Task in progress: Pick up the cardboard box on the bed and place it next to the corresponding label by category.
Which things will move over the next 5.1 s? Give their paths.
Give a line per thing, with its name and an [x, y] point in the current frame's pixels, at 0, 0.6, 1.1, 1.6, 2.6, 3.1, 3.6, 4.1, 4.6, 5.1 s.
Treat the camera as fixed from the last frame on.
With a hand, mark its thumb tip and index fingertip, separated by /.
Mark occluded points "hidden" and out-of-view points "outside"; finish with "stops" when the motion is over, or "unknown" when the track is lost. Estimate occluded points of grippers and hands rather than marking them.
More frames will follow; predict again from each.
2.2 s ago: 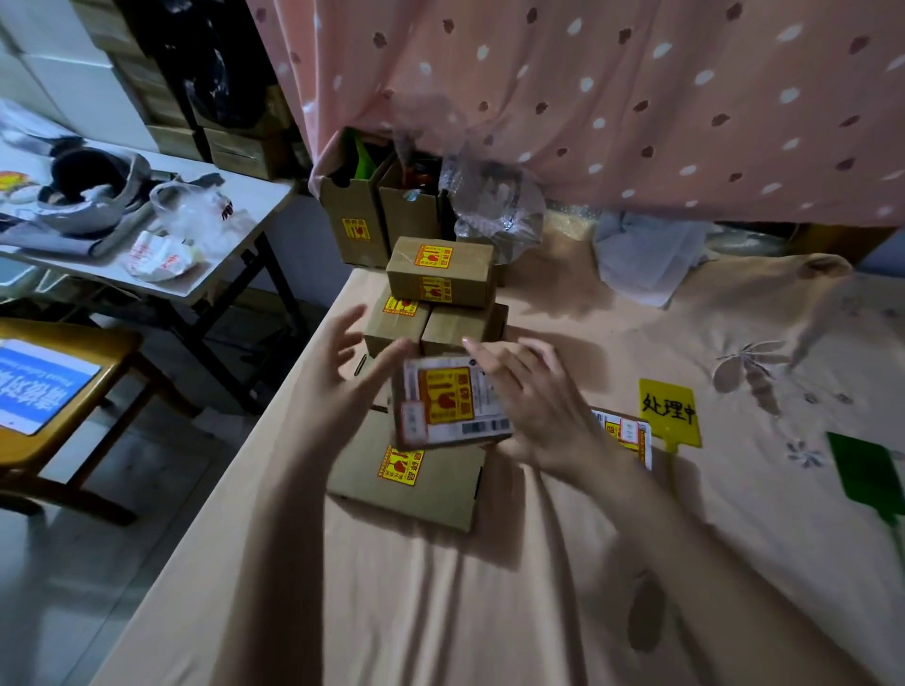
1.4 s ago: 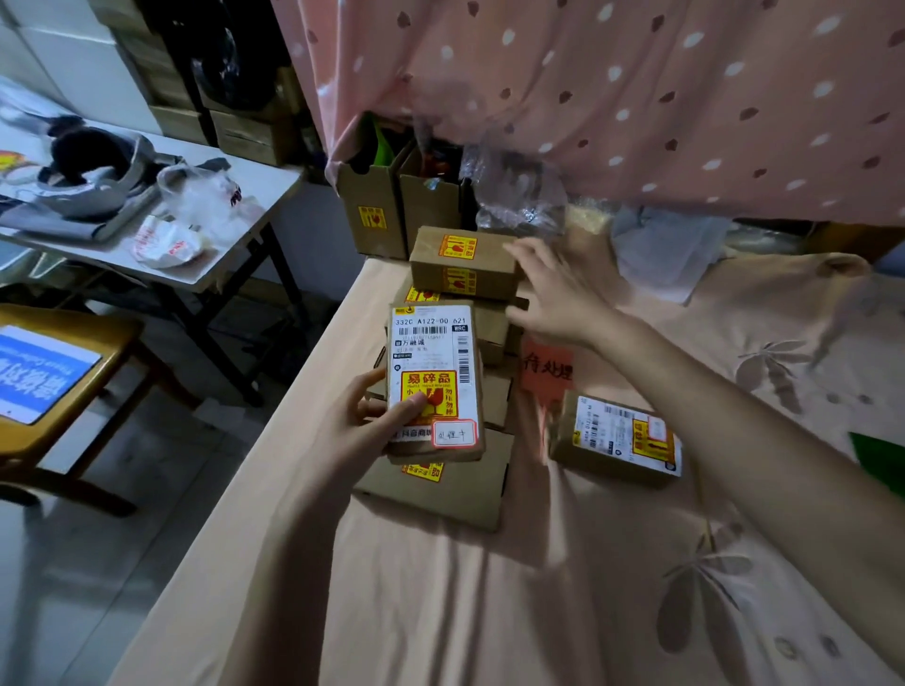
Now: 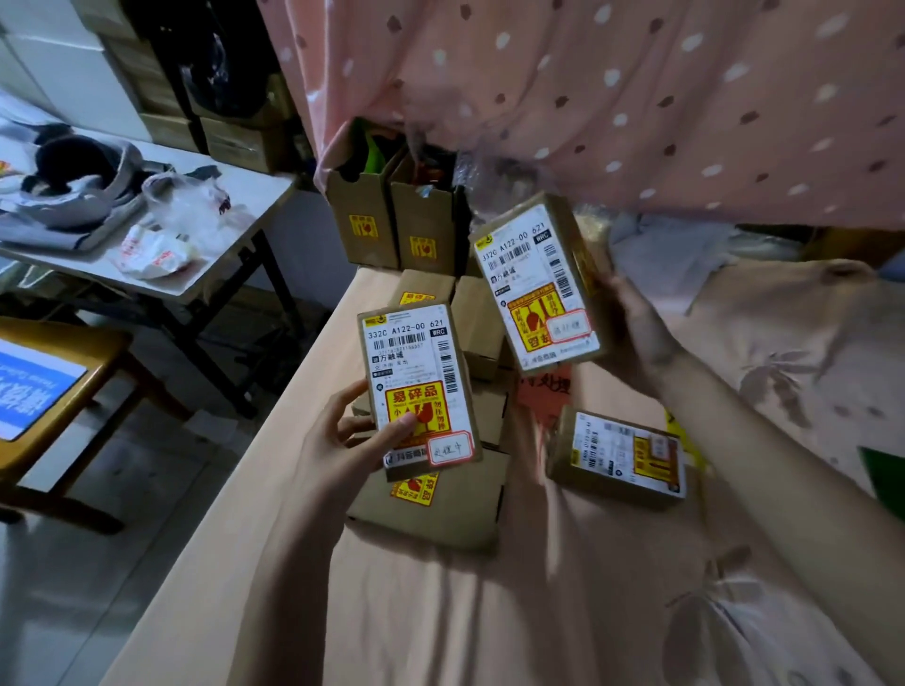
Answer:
small cardboard box with shipping label and fragile sticker: [419, 386] [529, 440] [715, 566] outside [798, 556] [788, 527] [778, 499] [789, 497] stops
small cardboard box with shipping label and fragile sticker: [542, 284] [688, 482] outside outside outside outside outside outside [763, 660] [619, 549]
left hand: [408, 417]/[380, 376] [527, 488]/[498, 432] [755, 648]/[709, 566] outside [887, 607]/[833, 599] unknown
right hand: [591, 266]/[545, 281] [728, 491]/[672, 467] outside outside outside outside outside outside outside/[843, 674] [703, 580]/[664, 552]

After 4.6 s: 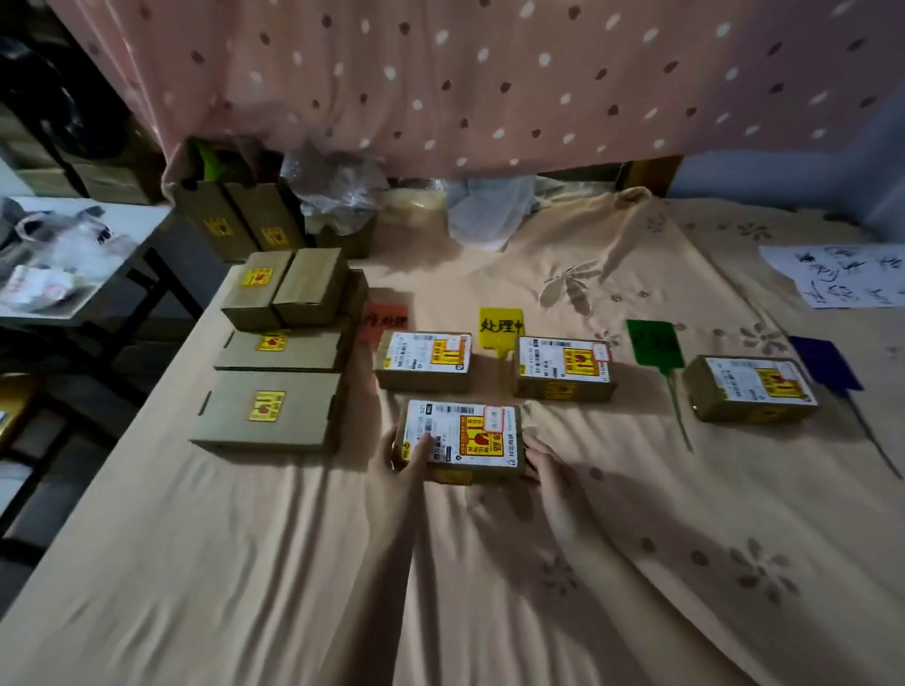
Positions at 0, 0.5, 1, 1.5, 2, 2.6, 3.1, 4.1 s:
small cardboard box with shipping label and fragile sticker: [460, 437] [415, 416] [420, 406] [405, 405] stops
small cardboard box with white shipping label: [311, 283] [311, 283] [311, 283] [311, 283] [311, 279] [316, 295] [318, 293] [327, 297]
left hand: [428, 435]/[417, 425] [384, 413]/[371, 410] [388, 405]/[372, 397] [259, 303]/[252, 295] [264, 273]/[250, 250] [267, 309]/[294, 243] [274, 305]/[283, 249] [257, 319]/[285, 266]
right hand: [522, 443]/[501, 429] [460, 416]/[451, 412] [471, 407]/[468, 399] [362, 314]/[369, 304] [274, 276]/[301, 244] [300, 312]/[296, 250] [302, 313]/[289, 247] [310, 318]/[291, 264]

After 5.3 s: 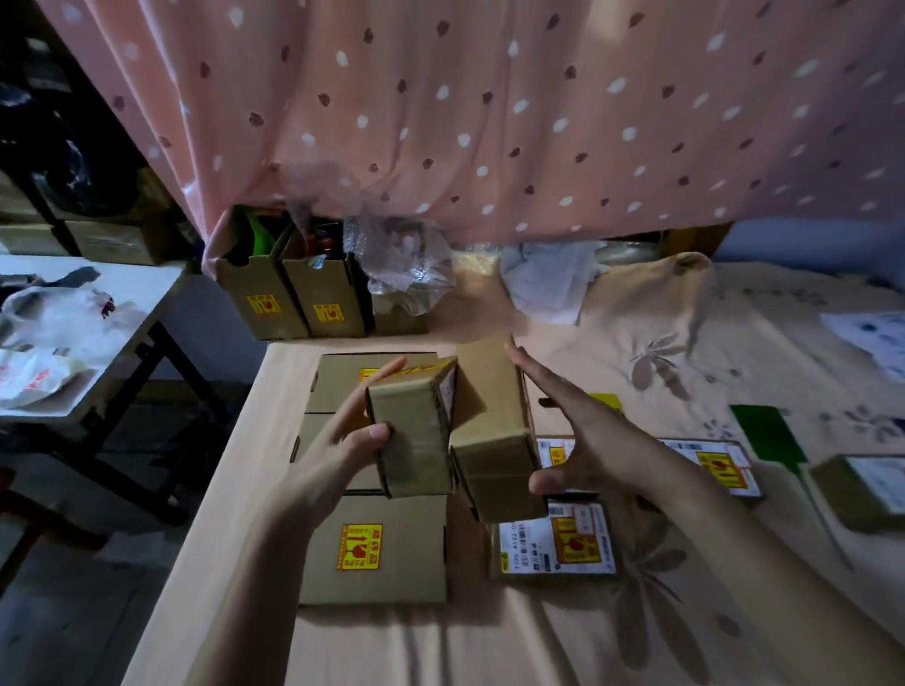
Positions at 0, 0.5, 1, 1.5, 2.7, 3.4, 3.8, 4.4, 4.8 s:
small cardboard box with shipping label and fragile sticker: [414, 424] [597, 519] [788, 626] outside outside outside outside outside outside
small cardboard box with white shipping label: [496, 429] [674, 512] [890, 610] outside outside outside outside outside outside
left hand: [403, 437]/[414, 368] [600, 521]/[566, 428] unknown
right hand: [515, 493]/[512, 342] [682, 575]/[669, 461] unknown

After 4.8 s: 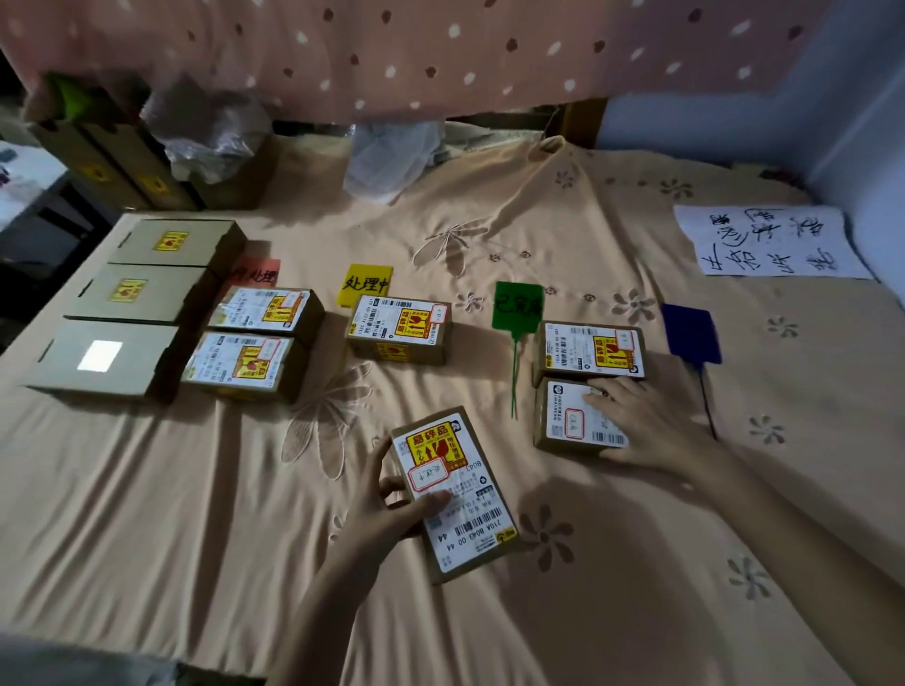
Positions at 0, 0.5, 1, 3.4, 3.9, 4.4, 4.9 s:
small cardboard box with shipping label and fragile sticker: [454, 491] [463, 456] [462, 440] [359, 372] stops
flat cardboard power adapter box: [105, 359] [105, 359] [105, 359] [105, 359] [115, 360] [124, 362] [125, 363]
left hand: [452, 507]/[405, 434] [466, 471]/[400, 410] [434, 461]/[384, 432] [111, 405]/[81, 402] [80, 373]/[58, 318] [115, 402]/[138, 318] [116, 405]/[146, 316]
right hand: [601, 459]/[589, 400] [539, 477]/[528, 434] [525, 452]/[532, 431] [289, 389]/[304, 379] [76, 376]/[105, 333] [115, 378]/[130, 359] [114, 391]/[127, 378]

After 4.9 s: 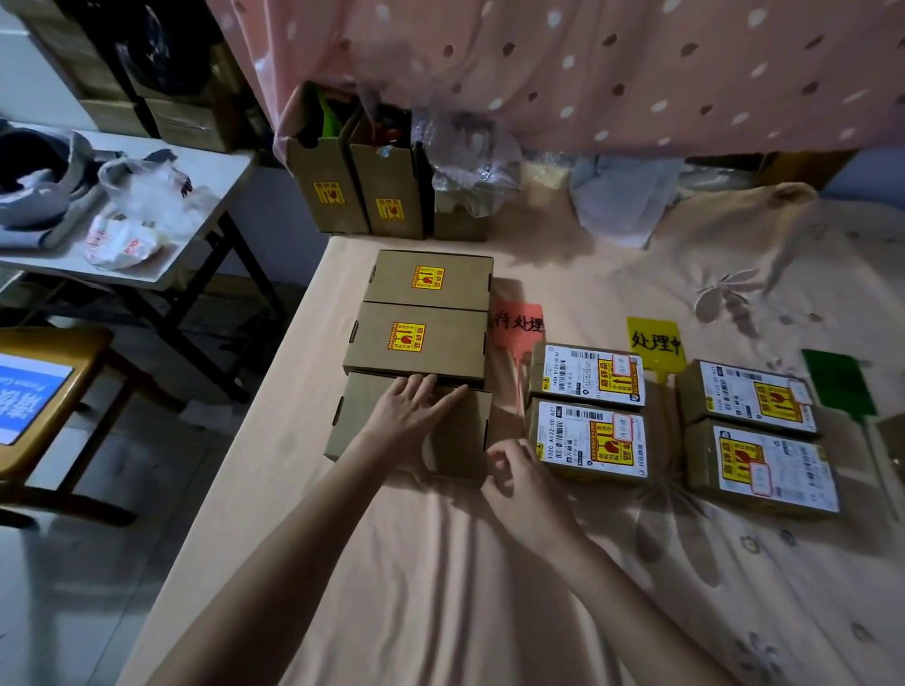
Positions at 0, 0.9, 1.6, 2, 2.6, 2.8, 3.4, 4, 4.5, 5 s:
flat cardboard power adapter box: [412, 423] [425, 387] [455, 446] [481, 497] [541, 397] [584, 412] outside outside outside outside
left hand: [432, 480]/[463, 376] [434, 452]/[422, 371] [412, 414]/[353, 315] [490, 422]/[490, 386] [445, 402]/[432, 360] [480, 408]/[484, 376] [546, 362]/[523, 340] outside outside outside
right hand: [486, 477]/[485, 459] [507, 399]/[484, 419] [531, 421]/[533, 366] [502, 431]/[482, 379] [640, 437]/[649, 400] [703, 457]/[702, 413] outside outside outside outside

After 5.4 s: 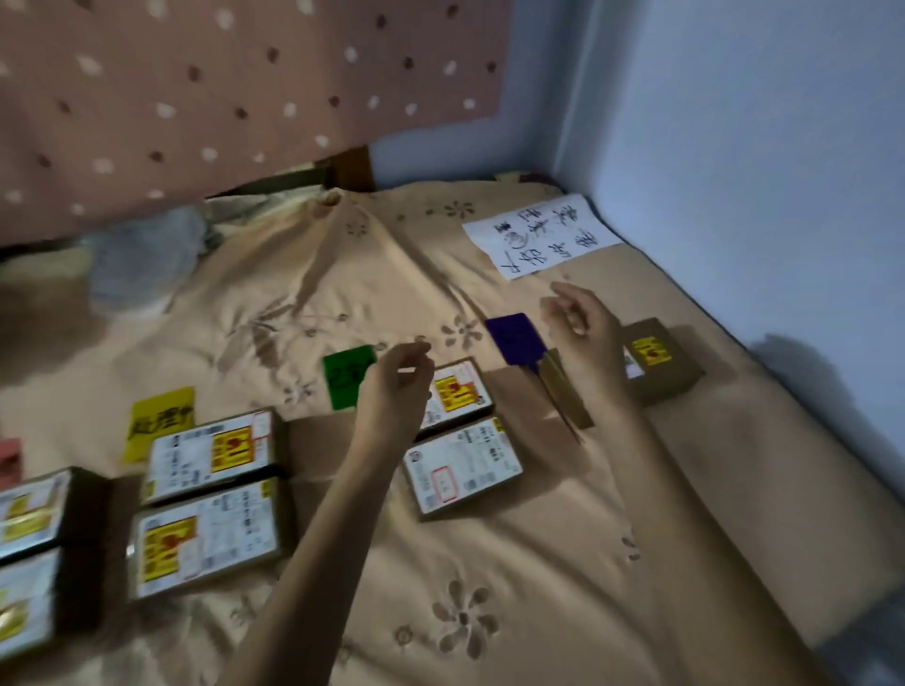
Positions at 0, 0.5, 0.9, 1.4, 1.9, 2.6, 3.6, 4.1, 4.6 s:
flat cardboard power adapter box: outside outside outside outside outside outside outside outside [256, 647]
left hand: [422, 363]/[427, 351] outside outside outside outside outside outside outside outside/[148, 664]
right hand: [547, 301]/[548, 286] [46, 511]/[71, 487] outside outside outside outside outside [34, 616]/[34, 603] [334, 619]/[334, 603]

